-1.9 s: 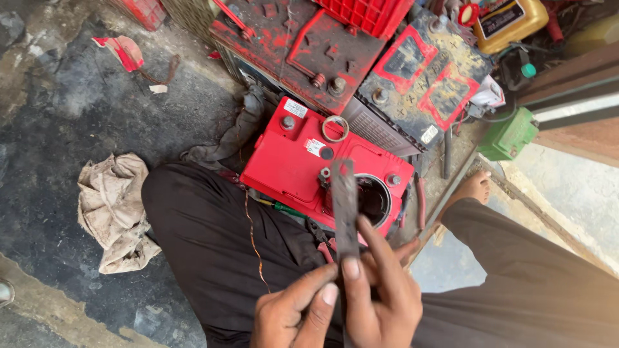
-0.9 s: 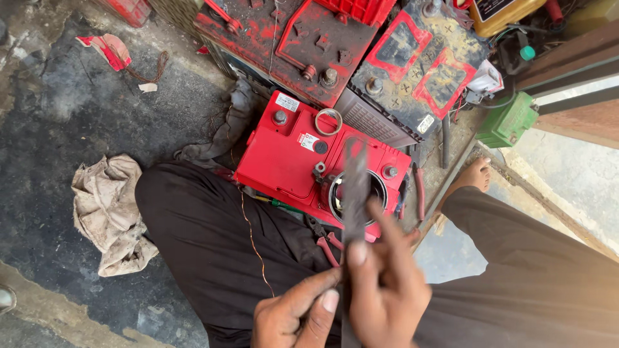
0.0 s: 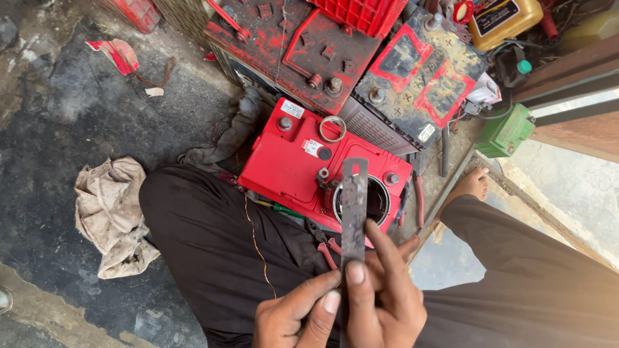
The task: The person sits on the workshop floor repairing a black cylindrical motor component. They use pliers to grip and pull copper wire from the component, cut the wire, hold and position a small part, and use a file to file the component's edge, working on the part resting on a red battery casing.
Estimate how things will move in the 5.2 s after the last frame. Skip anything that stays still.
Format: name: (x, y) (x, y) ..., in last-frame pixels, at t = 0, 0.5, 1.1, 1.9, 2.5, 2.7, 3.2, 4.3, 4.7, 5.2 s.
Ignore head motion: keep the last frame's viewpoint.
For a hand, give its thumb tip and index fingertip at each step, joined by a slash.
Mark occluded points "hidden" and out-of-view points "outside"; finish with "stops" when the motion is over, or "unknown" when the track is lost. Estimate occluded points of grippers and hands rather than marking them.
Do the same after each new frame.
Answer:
flat metal hacksaw blade: (353, 253) (359, 251) (409, 207) (372, 259) (429, 196) (346, 244) (326, 243) (310, 244) (289, 218) (302, 231)
thin copper wire: (264, 263) (269, 266) (283, 275) (281, 270) (263, 273) (236, 269) (245, 239) (202, 202) (207, 179) (206, 179)
left hand: (331, 292)/(336, 270) (335, 294)/(341, 270) (351, 314)/(359, 292) (343, 303)/(348, 280) (330, 313)/(338, 290) (301, 293)/(298, 277) (230, 270)/(229, 243) (276, 220)/(276, 209) (272, 207)/(274, 193) (267, 207)/(272, 192)
right hand: (364, 256)/(386, 219) (367, 248)/(392, 212) (410, 222)/(439, 191) (380, 260)/(402, 226) (433, 205)/(457, 166) (358, 258)/(362, 214) (333, 268)/(343, 222) (312, 255)/(319, 217) (290, 224)/(299, 190) (303, 235)/(308, 200)

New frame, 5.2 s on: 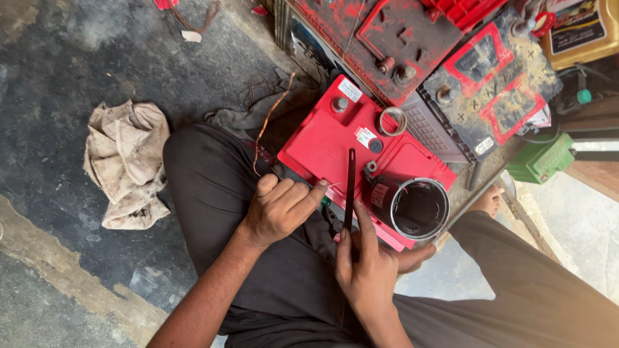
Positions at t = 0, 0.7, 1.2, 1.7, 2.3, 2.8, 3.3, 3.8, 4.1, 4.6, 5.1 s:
flat metal hacksaw blade: (347, 227) (343, 248) (378, 257) (357, 262) (342, 261) (353, 264) (374, 276) (376, 280) (359, 286) (371, 284) (366, 279)
thin copper wire: (256, 153) (240, 212) (270, 218) (291, 227) (281, 220) (274, 228) (276, 227) (278, 228) (277, 232) (295, 244) (298, 237)
left hand: (314, 195)/(324, 181) (329, 235)/(330, 221) (347, 265)/(356, 250) (357, 299)/(356, 299) (353, 300)/(358, 294) (346, 300)/(346, 298) (351, 294)/(348, 294) (358, 292)/(352, 296) (357, 297)/(356, 297) (380, 315)/(373, 316) (377, 306)/(366, 313)
right hand: (345, 231)/(361, 196) (345, 264)/(355, 234) (375, 276)/(406, 242) (375, 290)/(368, 241) (367, 299)/(359, 254) (381, 299)/(378, 257) (390, 306)/(388, 266) (391, 305)/(384, 266) (384, 319)/(379, 276) (392, 314)/(383, 268) (388, 314)/(383, 271)

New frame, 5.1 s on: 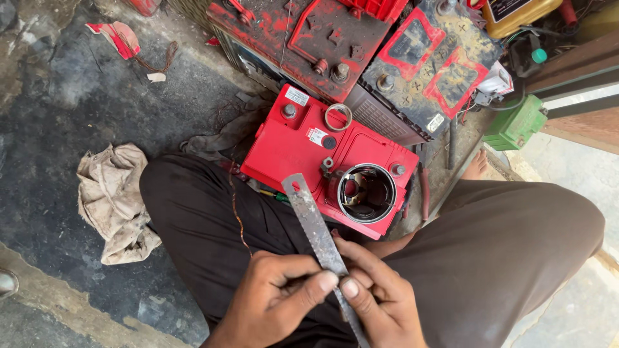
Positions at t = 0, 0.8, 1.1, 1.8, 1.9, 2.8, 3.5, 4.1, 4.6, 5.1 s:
flat metal hacksaw blade: (331, 263) hidden hidden hidden hidden hidden hidden (449, 273) (366, 286) (387, 222)
thin copper wire: (242, 230) (225, 212) (236, 222) (251, 211) (249, 213) (238, 205) (257, 227) (201, 220) (240, 242) (242, 245)
left hand: (323, 282)/(319, 292) (296, 245)/(301, 259) (318, 251)/(330, 250) (335, 237)/(345, 239) (333, 238)/(344, 240) (323, 227)/(335, 230) (350, 291)/(343, 275) (291, 264)/(284, 256) (346, 290)/(342, 272) (329, 292)/(337, 271)
right hand: (353, 293)/(348, 253) (508, 266)/(516, 244) (491, 243)/(504, 226) (490, 235)/(502, 219) (490, 234)/(501, 218) (490, 243)/(499, 227) (516, 275)/(509, 231) (456, 305)/(445, 253) (373, 296)/(388, 252) (392, 220)/(417, 182)

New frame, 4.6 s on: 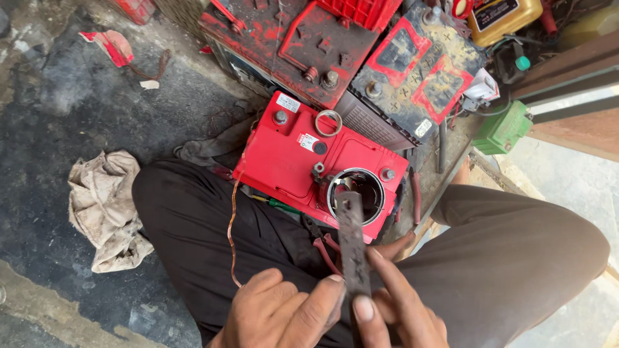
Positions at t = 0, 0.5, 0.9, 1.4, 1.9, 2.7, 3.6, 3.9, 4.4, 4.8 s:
flat metal hacksaw blade: (357, 285) (375, 221) (338, 249) (347, 253) (355, 250) (381, 241) (325, 289) (401, 270) (387, 257) (301, 269)
thin copper wire: (231, 242) (234, 245) (221, 240) (231, 242) (238, 248) (245, 261) (248, 262) (216, 238) (241, 214) (232, 232)
left hand: (336, 288)/(331, 270) (320, 292)/(327, 270) (316, 287)/(315, 266) (327, 290)/(323, 271) (337, 305)/(333, 289) (326, 311)/(320, 299) (319, 307)/(316, 289) (272, 280)/(268, 272) (272, 252)/(280, 254) (277, 272)/(275, 262)
right hand: (364, 296)/(378, 252) (379, 219)/(403, 182) (348, 247)/(366, 208) (358, 264)/(375, 228) (360, 243)/(379, 208) (386, 240)/(399, 200) (351, 300)/(328, 271) (409, 286)/(394, 246) (388, 289)/(390, 240) (320, 288)/(318, 233)

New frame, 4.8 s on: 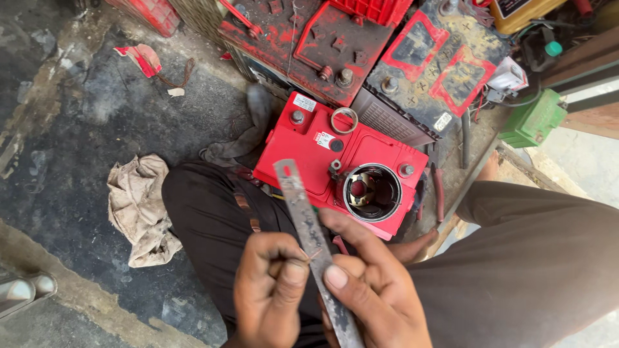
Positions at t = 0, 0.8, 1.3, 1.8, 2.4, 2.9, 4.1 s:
thin copper wire: (253, 222) (206, 217) (289, 211) (288, 203) (276, 197) (271, 193) (267, 193)
red-handled combination pliers: (433, 186) (433, 186) (433, 186) (431, 186) (423, 178) (484, 201) (421, 193)
left hand: (297, 260)/(295, 251) (296, 233)/(288, 223) (387, 219)/(389, 199) (383, 216)/(391, 201) (372, 210)/(382, 196) (374, 207)/(378, 198) (380, 207)/(373, 201)
right hand: (338, 276)/(337, 224) (542, 262)/(595, 211) (423, 221)/(441, 196) (423, 200)/(433, 173) (418, 167)/(429, 177) (502, 232)/(490, 207) (517, 231)/(475, 210)

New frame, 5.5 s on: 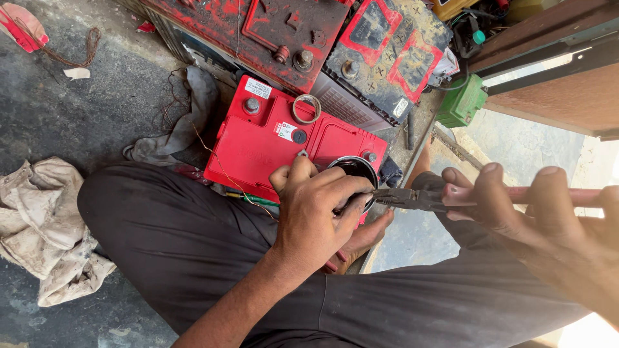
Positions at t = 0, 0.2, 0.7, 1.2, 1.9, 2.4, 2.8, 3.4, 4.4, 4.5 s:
red-handled combination pliers: (447, 199) (447, 202) (451, 211) (456, 201) (446, 218) (447, 234) (460, 208) (450, 219) (446, 195) (445, 194)
left hand: (369, 200)/(367, 190) (369, 204)/(365, 193) (374, 208)/(363, 196) (366, 202)/(361, 192) (373, 205)/(363, 195) (369, 208)/(361, 193) (367, 206)/(360, 195) (376, 210)/(368, 193) (358, 202)/(358, 192) (358, 202)/(358, 192)
right hand: (476, 208)/(453, 179) (480, 203)/(456, 174) (475, 232)/(482, 220) (496, 218)/(474, 192) (487, 243)/(458, 221) (496, 260)/(471, 237) (526, 239)/(468, 208) (492, 242)/(453, 215) (488, 204)/(448, 187) (481, 209)/(446, 181)

